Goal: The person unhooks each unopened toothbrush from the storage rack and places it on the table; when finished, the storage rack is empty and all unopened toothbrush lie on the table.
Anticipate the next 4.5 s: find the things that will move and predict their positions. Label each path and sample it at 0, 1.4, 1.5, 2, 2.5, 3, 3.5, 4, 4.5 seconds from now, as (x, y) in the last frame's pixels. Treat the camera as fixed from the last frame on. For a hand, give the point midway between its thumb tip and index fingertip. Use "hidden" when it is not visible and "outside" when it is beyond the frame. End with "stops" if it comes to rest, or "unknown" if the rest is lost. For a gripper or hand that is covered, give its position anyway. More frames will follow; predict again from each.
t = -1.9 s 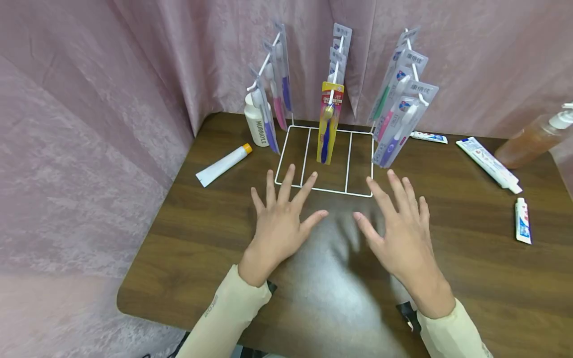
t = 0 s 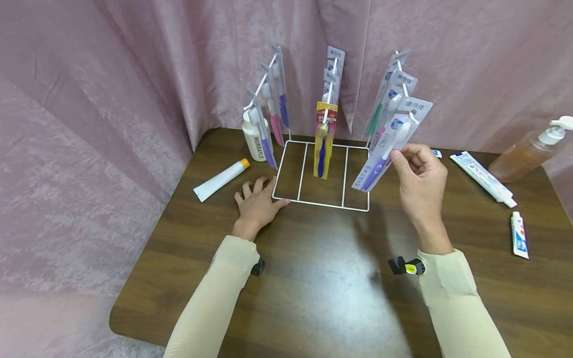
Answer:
packaged purple toothbrush: (390, 146) (401, 168) (398, 172) (388, 186) stops
right hand: (390, 151) (404, 162) (401, 165) (389, 174) (386, 177) (386, 178) (389, 178) (388, 180) (391, 159)

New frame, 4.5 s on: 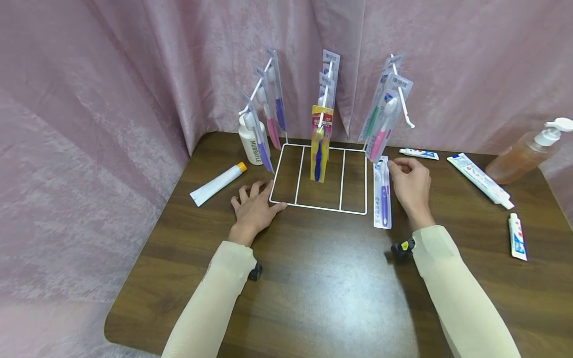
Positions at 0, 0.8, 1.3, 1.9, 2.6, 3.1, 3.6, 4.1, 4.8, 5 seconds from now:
packaged pink toothbrush: (388, 120) (383, 122) (384, 123) (400, 126) (411, 160) (406, 181) (403, 189) (401, 192) stops
right hand: (388, 161) (384, 126) (388, 122) (404, 124) (415, 149) (407, 166) (405, 174) stops

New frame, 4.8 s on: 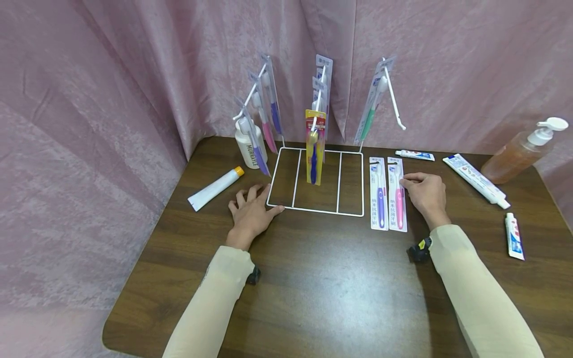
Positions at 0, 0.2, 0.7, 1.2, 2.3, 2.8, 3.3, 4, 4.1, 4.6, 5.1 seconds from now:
packaged green toothbrush: (374, 102) (374, 102) (374, 102) (374, 102) (371, 101) (383, 102) (405, 111) (422, 166) (424, 172) (422, 187) (419, 192)
right hand: (400, 178) (399, 177) (397, 163) (383, 115) (376, 101) (386, 103) (410, 109) (424, 158) (425, 162) (421, 176) (417, 183)

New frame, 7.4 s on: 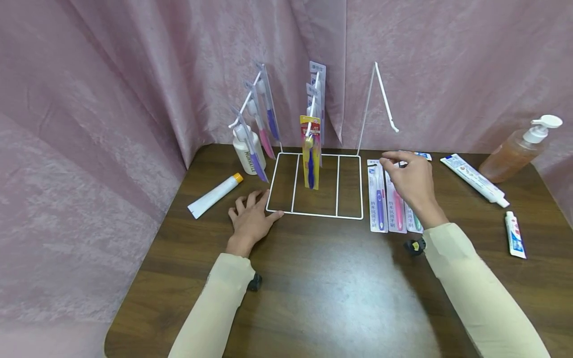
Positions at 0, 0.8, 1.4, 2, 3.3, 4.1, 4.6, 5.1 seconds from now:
blue toothbrush in yellow pack: (311, 152) (311, 152) (314, 152) (333, 157) (426, 177) (431, 196) stops
right hand: (379, 157) (318, 153) (315, 152) (334, 153) (427, 165) (430, 181) stops

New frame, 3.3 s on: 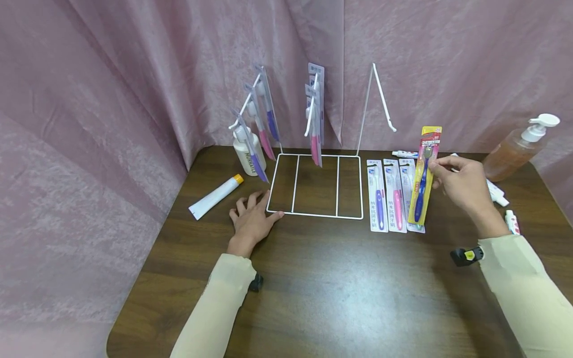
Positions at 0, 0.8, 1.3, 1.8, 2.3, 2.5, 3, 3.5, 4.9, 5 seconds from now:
blue toothbrush in yellow pack: (424, 176) (430, 195) stops
right hand: (425, 165) (429, 180) (426, 183) (428, 184) (428, 184) (429, 184) (429, 184) (430, 185) (377, 148) (364, 144)

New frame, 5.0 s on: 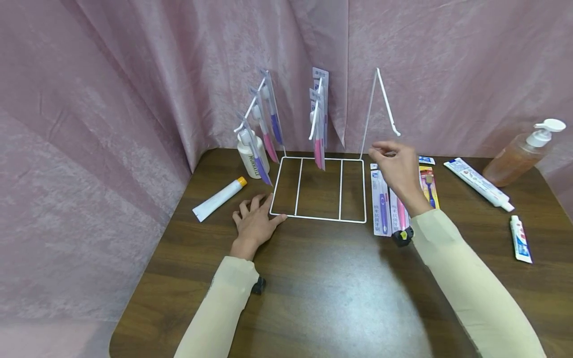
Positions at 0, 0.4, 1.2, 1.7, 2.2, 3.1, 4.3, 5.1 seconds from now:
packaged pink toothbrush: (317, 130) (317, 130) (316, 131) (326, 132) (342, 151) (361, 248) (369, 282) (369, 282)
right hand: (367, 148) (331, 138) (315, 136) (325, 136) (341, 155) (360, 243) (373, 274) (374, 275)

